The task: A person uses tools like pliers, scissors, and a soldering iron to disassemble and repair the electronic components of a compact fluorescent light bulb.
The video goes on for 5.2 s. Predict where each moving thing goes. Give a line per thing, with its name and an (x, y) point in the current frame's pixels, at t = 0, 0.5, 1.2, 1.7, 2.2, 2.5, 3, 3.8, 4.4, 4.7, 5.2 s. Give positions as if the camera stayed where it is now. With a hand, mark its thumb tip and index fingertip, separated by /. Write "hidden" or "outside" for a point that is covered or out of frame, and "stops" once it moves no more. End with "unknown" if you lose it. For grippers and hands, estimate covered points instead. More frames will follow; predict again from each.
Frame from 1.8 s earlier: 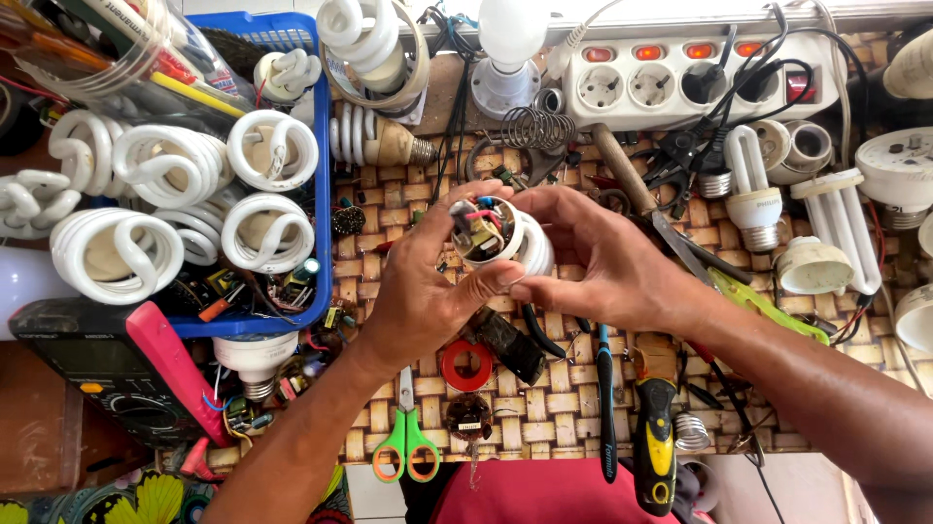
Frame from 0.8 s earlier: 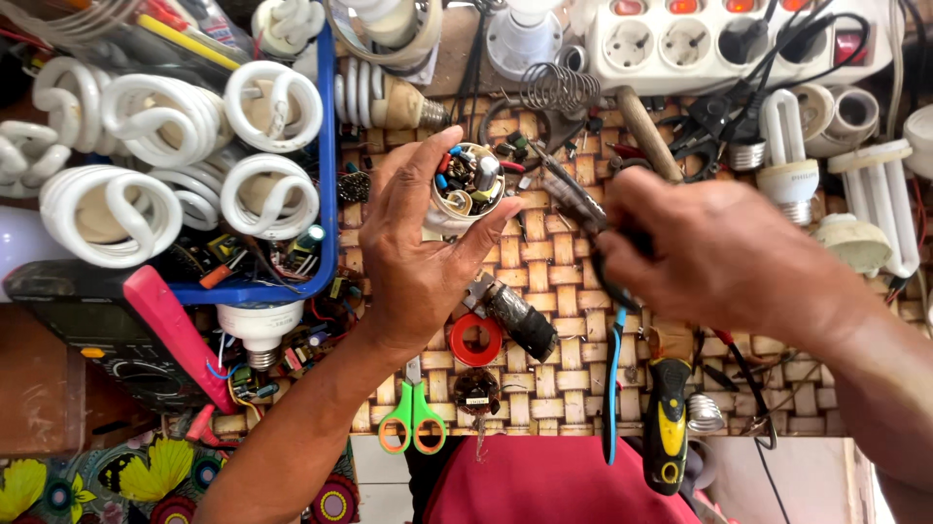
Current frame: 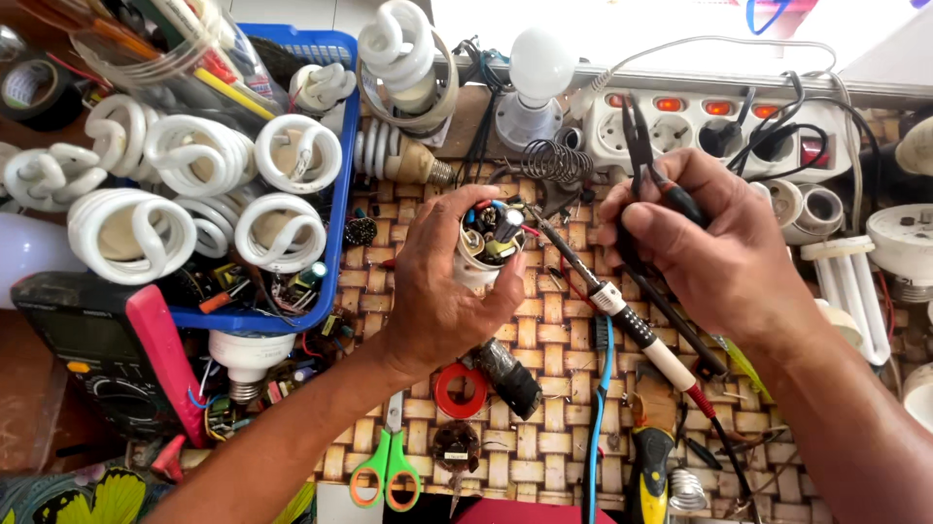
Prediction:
spiral CFL bulb with exposed circuit board: (488, 242) (516, 264) (506, 261) (506, 264) (506, 257) (506, 263) (495, 257) stops
black-handled needle-nose pliers: (647, 180) (596, 248) (573, 240) (575, 240) (590, 211) (581, 228) (586, 243) (581, 252) (643, 270) (586, 257) (605, 260)
left hand: (515, 256)/(493, 197) (559, 280)/(520, 231) (551, 279)/(506, 222) (554, 280)/(506, 229) (543, 278)/(512, 214) (539, 282)/(510, 225) (544, 274)/(505, 216) (543, 271)/(500, 215) (529, 265)/(500, 208) (536, 274)/(498, 208) (538, 279)/(499, 212)
right hand: (630, 220)/(646, 206) (553, 285)/(586, 251) (547, 278)/(585, 254) (551, 278)/(581, 252) (566, 260)/(596, 238) (557, 276)/(584, 256) (563, 275)/(593, 267) (564, 266)/(594, 265) (599, 287)/(649, 279) (546, 287)/(586, 263) (564, 280)/(622, 267)

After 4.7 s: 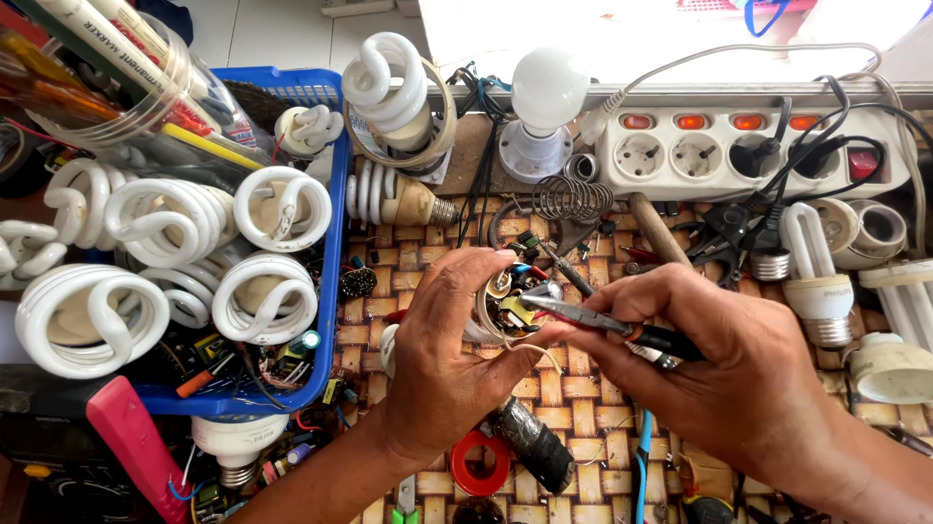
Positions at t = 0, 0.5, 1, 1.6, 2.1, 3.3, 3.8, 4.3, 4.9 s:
spiral CFL bulb with exposed circuit board: (504, 306) (508, 309) (517, 321) (526, 329) (548, 364) (525, 350) (504, 311) (503, 303) (515, 299)
black-handled needle-nose pliers: (624, 329) (651, 334) (607, 375) (653, 356) (661, 313) (668, 241) (640, 330) (602, 331) (608, 339)
left hand: (559, 336)/(509, 261) (562, 341)/(510, 264) (569, 344)/(518, 275) (585, 374)/(530, 287) (587, 396)/(571, 310) (589, 370)/(554, 302) (552, 314)/(507, 263) (542, 326)/(506, 262) (541, 335)/(513, 268)
right hand: (572, 350)/(618, 320) (594, 343)/(665, 327) (585, 370)/(626, 380) (600, 363)/(656, 355) (605, 323)/(663, 313) (624, 285)/(645, 257) (632, 353)/(676, 349) (597, 346)/(619, 324) (608, 350)/(633, 334)

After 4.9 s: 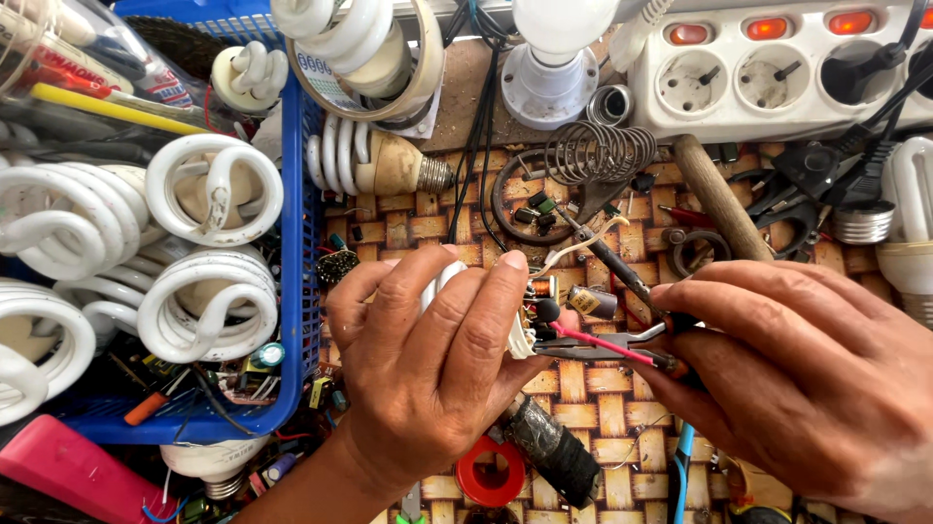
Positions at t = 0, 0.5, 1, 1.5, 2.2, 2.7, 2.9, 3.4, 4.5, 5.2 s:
spiral CFL bulb with exposed circuit board: (516, 313) (522, 313) (529, 328) (530, 337) (533, 327) (523, 317) (511, 335) (504, 363) (507, 365) (509, 349)
black-handled needle-nose pliers: (641, 349) (649, 352) (672, 350) (661, 356) (655, 354) (656, 335) (645, 341) (648, 345) (667, 351) (641, 344)
left hand: (553, 366)/(513, 266) (567, 359)/(521, 264) (588, 366)/(535, 269) (597, 370)/(541, 274) (590, 367)/(542, 275) (591, 356)/(531, 260) (585, 372)/(524, 277) (576, 403)/(527, 314) (591, 389)/(535, 299) (573, 364)/(515, 289)
right hand: (642, 366)/(676, 343) (646, 374)/(693, 346) (676, 362)/(713, 339) (667, 378)/(695, 348) (658, 373)/(690, 338) (639, 364)/(675, 322) (634, 356)/(667, 331) (615, 316)/(659, 306) (669, 371)/(699, 334) (630, 358)/(668, 332)

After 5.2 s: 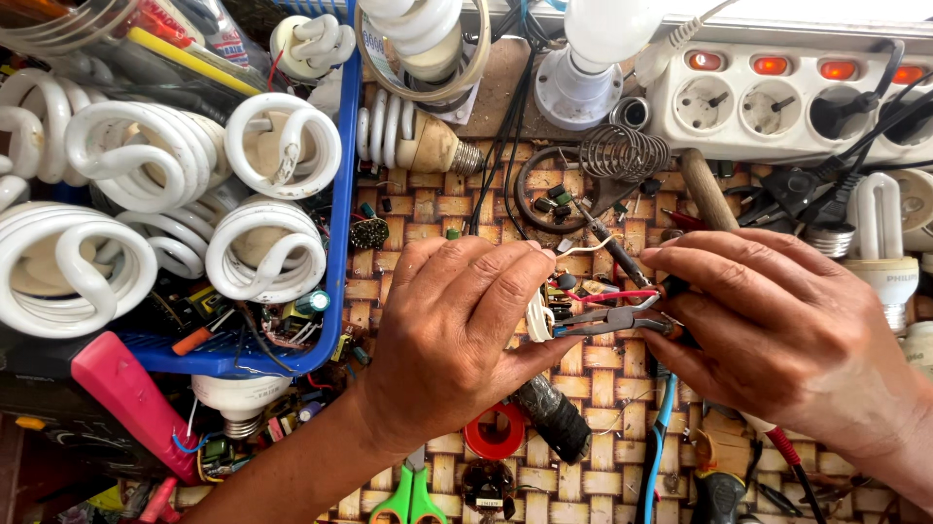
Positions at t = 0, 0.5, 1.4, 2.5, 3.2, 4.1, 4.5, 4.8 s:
black-handled needle-nose pliers: (641, 317) (640, 315) (644, 316) (642, 321) (671, 326) (643, 323) stops
right hand: (632, 328)/(665, 309) (641, 325)/(671, 306) (641, 331)/(676, 308) (632, 334)/(675, 318) (658, 342)/(679, 326) (630, 342)/(658, 311) (630, 330)/(670, 311) (634, 330)/(679, 317)

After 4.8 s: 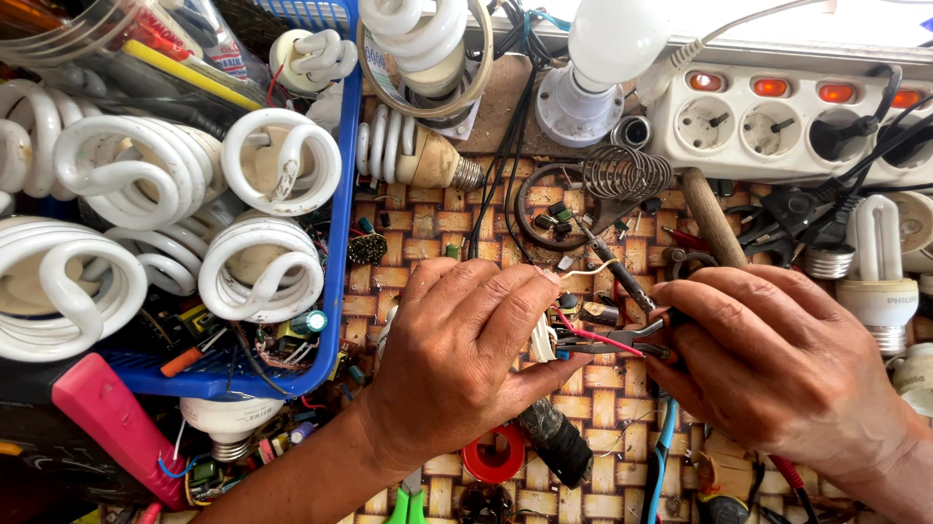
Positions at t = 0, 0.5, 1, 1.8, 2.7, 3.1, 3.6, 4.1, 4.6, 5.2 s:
spiral CFL bulb with exposed circuit board: (538, 329) (539, 331) (524, 309) (500, 290) (484, 286) (487, 288) (497, 295) (516, 313) (529, 323) (533, 326)
black-handled needle-nose pliers: (646, 341) (643, 343) (685, 341) (688, 295) (688, 328) (692, 331) (689, 309) (663, 353) (645, 340) (646, 343)
soldering iron with white, black and red handle: (655, 311) (655, 311) (655, 311) (655, 311) (678, 333) (682, 324) (670, 305) stops
left hand: (596, 357)/(552, 283) (601, 361)/(560, 287) (587, 361)/(560, 286) (560, 296)/(508, 247) (542, 281)/(489, 239) (547, 285)/(491, 242) (556, 293)/(503, 247) (577, 320)/(521, 258) (576, 341)/(539, 277) (583, 344)/(543, 278)
right hand: (638, 351)/(683, 338) (638, 357)/(679, 345) (663, 366)/(699, 408) (634, 334)/(696, 324) (683, 361)/(738, 362) (696, 359)/(745, 362) (665, 350)/(731, 353) (640, 376)/(683, 352) (635, 355)/(671, 341) (645, 361)/(673, 345)

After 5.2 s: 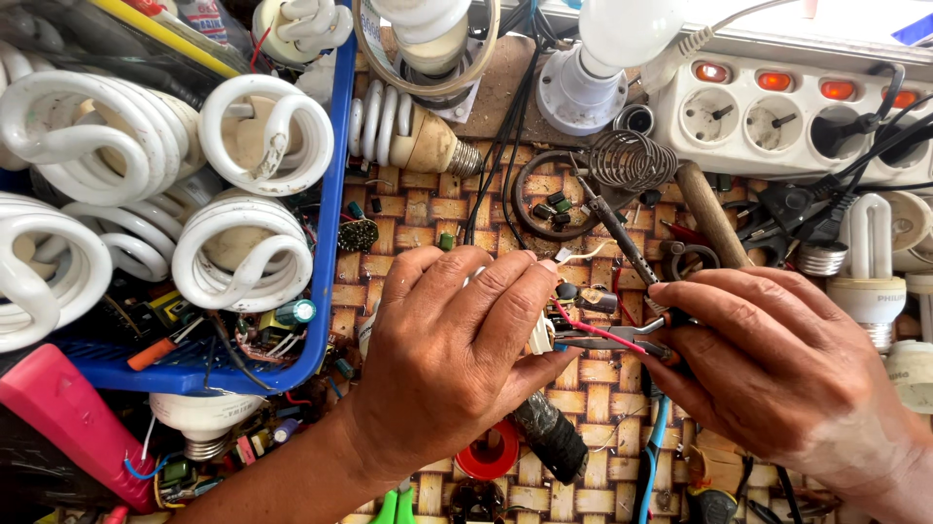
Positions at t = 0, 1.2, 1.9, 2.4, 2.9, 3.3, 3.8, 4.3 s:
black-handled needle-nose pliers: (647, 339) (706, 364) (650, 342) (645, 341) (642, 342) (642, 353) (703, 371) (655, 331)
left hand: (586, 339)/(547, 271) (590, 328)/(541, 267) (585, 345)/(552, 272) (594, 343)/(554, 275) (600, 348)/(558, 278) (588, 349)/(562, 283) (563, 328)/(571, 317) (598, 337)/(546, 271)
right hand: (645, 358)/(675, 341) (698, 383)/(690, 333) (645, 357)/(675, 337) (642, 356)/(670, 335) (643, 357)/(664, 333) (636, 379)/(657, 361) (708, 386)/(746, 443) (648, 350)/(675, 332)

